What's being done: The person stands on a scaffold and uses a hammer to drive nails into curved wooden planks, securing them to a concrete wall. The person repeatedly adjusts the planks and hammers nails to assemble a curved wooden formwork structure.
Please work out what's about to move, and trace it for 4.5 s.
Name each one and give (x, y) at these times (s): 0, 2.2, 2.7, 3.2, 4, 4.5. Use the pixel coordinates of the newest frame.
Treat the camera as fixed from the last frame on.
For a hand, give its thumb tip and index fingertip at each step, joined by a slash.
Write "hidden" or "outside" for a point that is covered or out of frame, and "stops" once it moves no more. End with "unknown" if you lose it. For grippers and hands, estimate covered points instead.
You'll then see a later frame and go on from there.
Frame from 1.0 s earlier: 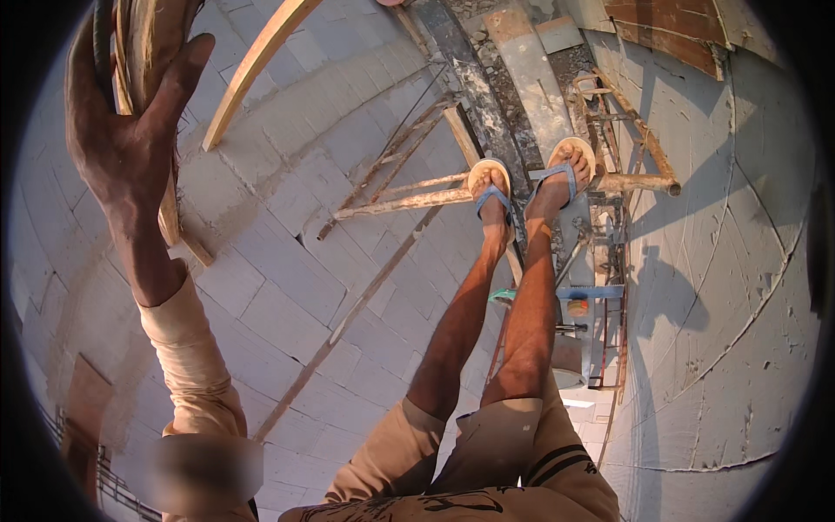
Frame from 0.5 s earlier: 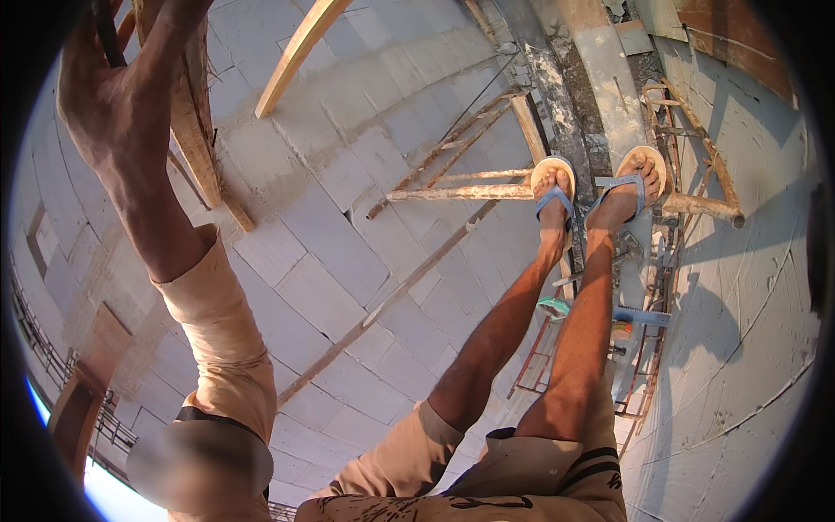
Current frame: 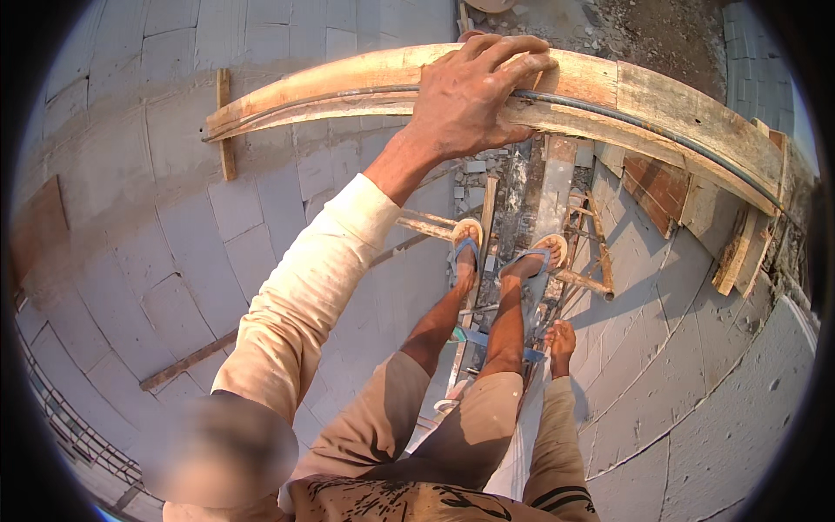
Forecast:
left hand: (527, 128)/(551, 63) (405, 167)/(407, 168) (406, 168)/(407, 171) (401, 170)/(403, 173) (405, 175)/(405, 177) (409, 177)/(409, 180)

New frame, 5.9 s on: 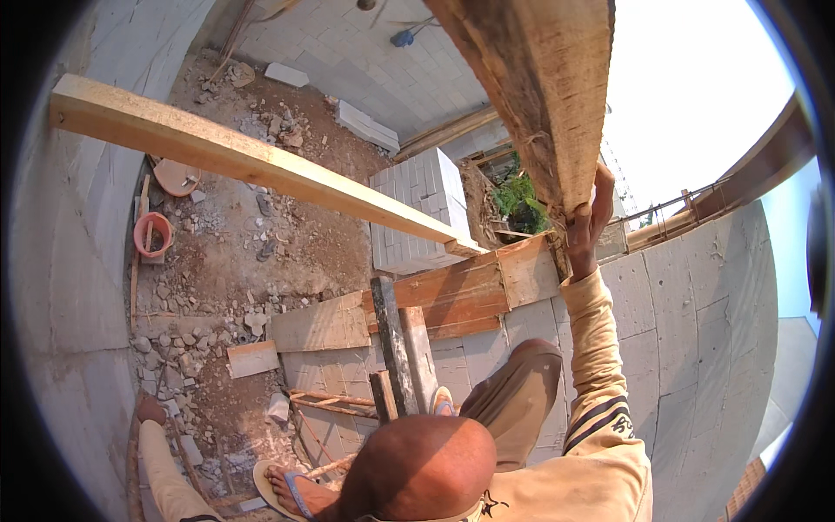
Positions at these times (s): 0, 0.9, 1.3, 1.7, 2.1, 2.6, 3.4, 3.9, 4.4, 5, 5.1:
rusty brown rebar rod: (153, 391) (254, 386) (647, 347) (738, 286) (763, 249) (772, 298) (710, 303) (716, 298) (668, 249) (593, 227) (587, 232)
left hand: (160, 413)/(149, 398) (227, 403)/(218, 415) (696, 426)/(726, 436) unknown
right hand: (586, 204)/(586, 163) (541, 219)/(556, 163) (640, 333)/(646, 282) (736, 305)/(724, 297) (792, 244)/(780, 262) unknown

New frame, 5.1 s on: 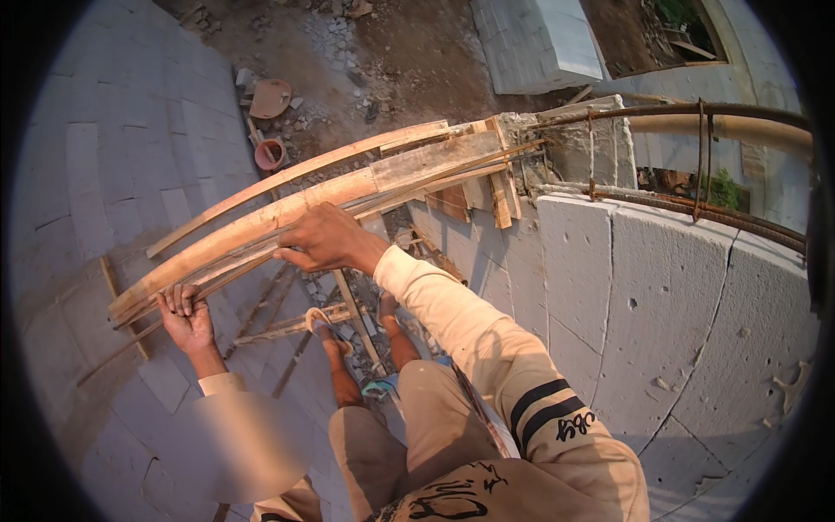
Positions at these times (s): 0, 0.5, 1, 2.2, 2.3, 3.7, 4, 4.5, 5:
rusty brown rebar rod: (292, 241) (289, 235) (263, 240) (253, 246) (252, 247) (304, 234) (301, 237) (239, 239) (245, 232)
left hand: (156, 289)/(170, 308) (173, 278)/(183, 291) (193, 266)/(202, 267) (206, 252)/(219, 250) (207, 254)/(220, 252) (184, 284)/(194, 277) (170, 305)/(179, 296) (178, 268)/(193, 274) (186, 265)/(196, 271)
right hand: (281, 259)/(299, 250) (284, 247)/(299, 239) (294, 229)/(303, 225) (309, 216)/(317, 210) (310, 217)/(317, 211) (297, 244)/(309, 233) (300, 243)/(315, 235) (303, 210)/(312, 205) (308, 205)/(323, 201)

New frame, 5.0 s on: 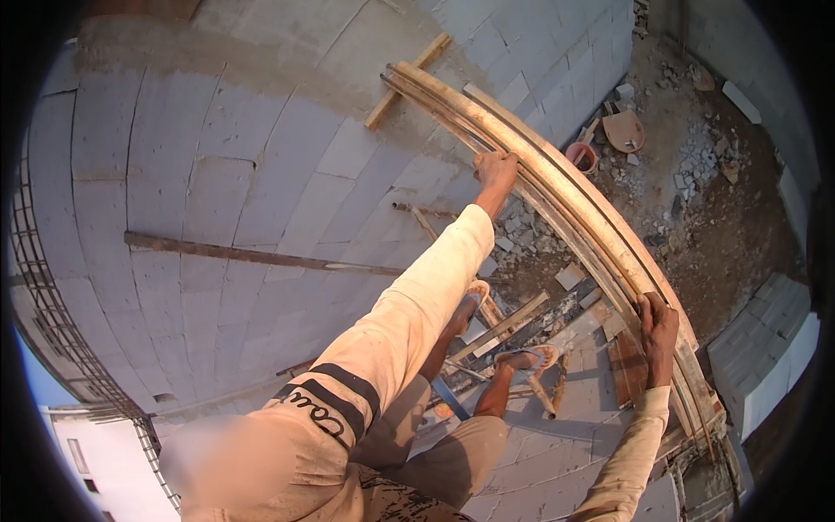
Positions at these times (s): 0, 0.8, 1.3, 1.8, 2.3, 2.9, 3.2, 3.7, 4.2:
rusty brown rebar rod: (590, 228) (589, 228) (585, 223) (577, 216) (612, 260) (616, 269) (609, 257) (583, 228) (590, 218)
left hand: (514, 155)/(511, 169) (515, 156)/(511, 168) (517, 154)/(518, 165) (519, 153)/(499, 156) (588, 229)/(589, 213) (587, 235)/(583, 224) (588, 235)/(585, 227) (595, 240)/(598, 230) (596, 238)/(598, 226)
right hand: (643, 297)/(646, 307) (643, 301)/(648, 302) (644, 298)/(647, 308) (639, 288)/(642, 290) (627, 284)/(636, 283) (625, 284)/(630, 293) (631, 288)/(633, 300) (643, 291)/(646, 300) (644, 288)/(644, 294)

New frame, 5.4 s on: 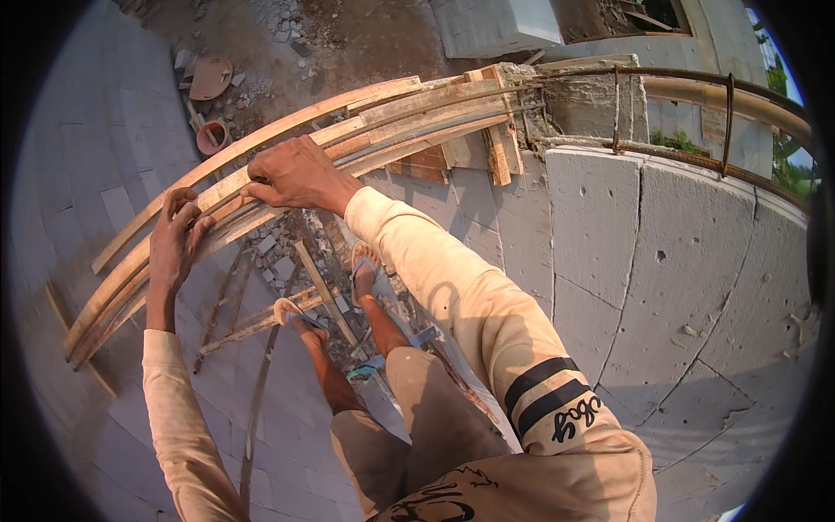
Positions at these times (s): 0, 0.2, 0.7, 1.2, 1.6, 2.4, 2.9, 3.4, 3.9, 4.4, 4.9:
rusty brown rebar rod: (250, 187) (251, 191) (318, 152) (335, 140) (320, 123) (326, 110) (337, 131) (331, 142) stops
claw hammer with steel handle: hidden hidden hidden hidden (416, 309) (386, 327) (469, 189) (483, 94) (480, 73) stops
left hand: (210, 220)/(195, 220) (214, 217)/(200, 213) (305, 171)/(292, 152) (328, 149)/(315, 149) (329, 140)/(308, 129) (313, 130)/(299, 120) (321, 147)/(309, 134) (322, 151)/(313, 140) (319, 156)/(308, 148) stops
right hand: (251, 192)/(269, 182) (249, 196)/(264, 181) (359, 142)/(365, 123) (453, 197)/(458, 183) (412, 306)/(412, 307) (382, 324)/(387, 327) (497, 177)/(476, 166) (527, 104)/(507, 96) (520, 103)/(505, 89) (514, 101)/(499, 86) (522, 95)/(501, 80)

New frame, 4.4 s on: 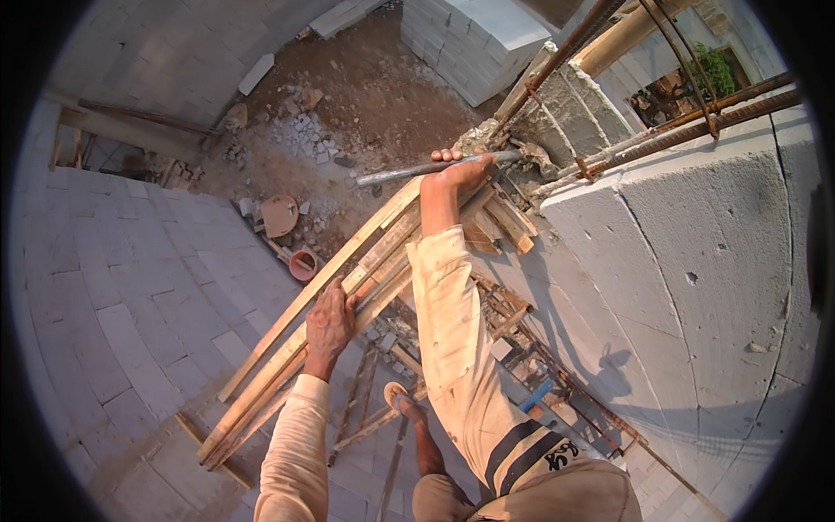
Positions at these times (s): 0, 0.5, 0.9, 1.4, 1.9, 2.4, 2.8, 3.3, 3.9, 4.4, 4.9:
rusty brown rebar rod: (361, 283) (361, 282) (362, 286) (360, 284) (360, 285) (360, 283) (347, 294) (351, 294) (360, 284) (353, 293) (355, 293)
claw hammer with steel handle: (450, 164) (453, 162) (453, 168) (452, 168) (446, 161) (453, 161) (454, 154) (458, 165) (454, 177) (485, 233) (530, 252)
left hand: (353, 300)/(342, 289) (353, 298)/(342, 294) (352, 300)/(342, 294) (350, 302)/(342, 296) (352, 300)/(343, 293) (353, 297)/(344, 293) (358, 293)/(347, 289) (359, 291)/(348, 282) (354, 294)/(345, 290) (357, 298)/(344, 290) (382, 271)/(357, 250)
right hand: (497, 163)/(474, 158) (497, 154)/(470, 154) (493, 160)/(469, 159) (494, 160)/(471, 158) (492, 148)/(474, 144) (484, 160)/(463, 154) (476, 151)/(458, 149) (474, 161)/(448, 161) (459, 166)/(438, 174) (468, 244)/(464, 260) (516, 284)/(520, 284)

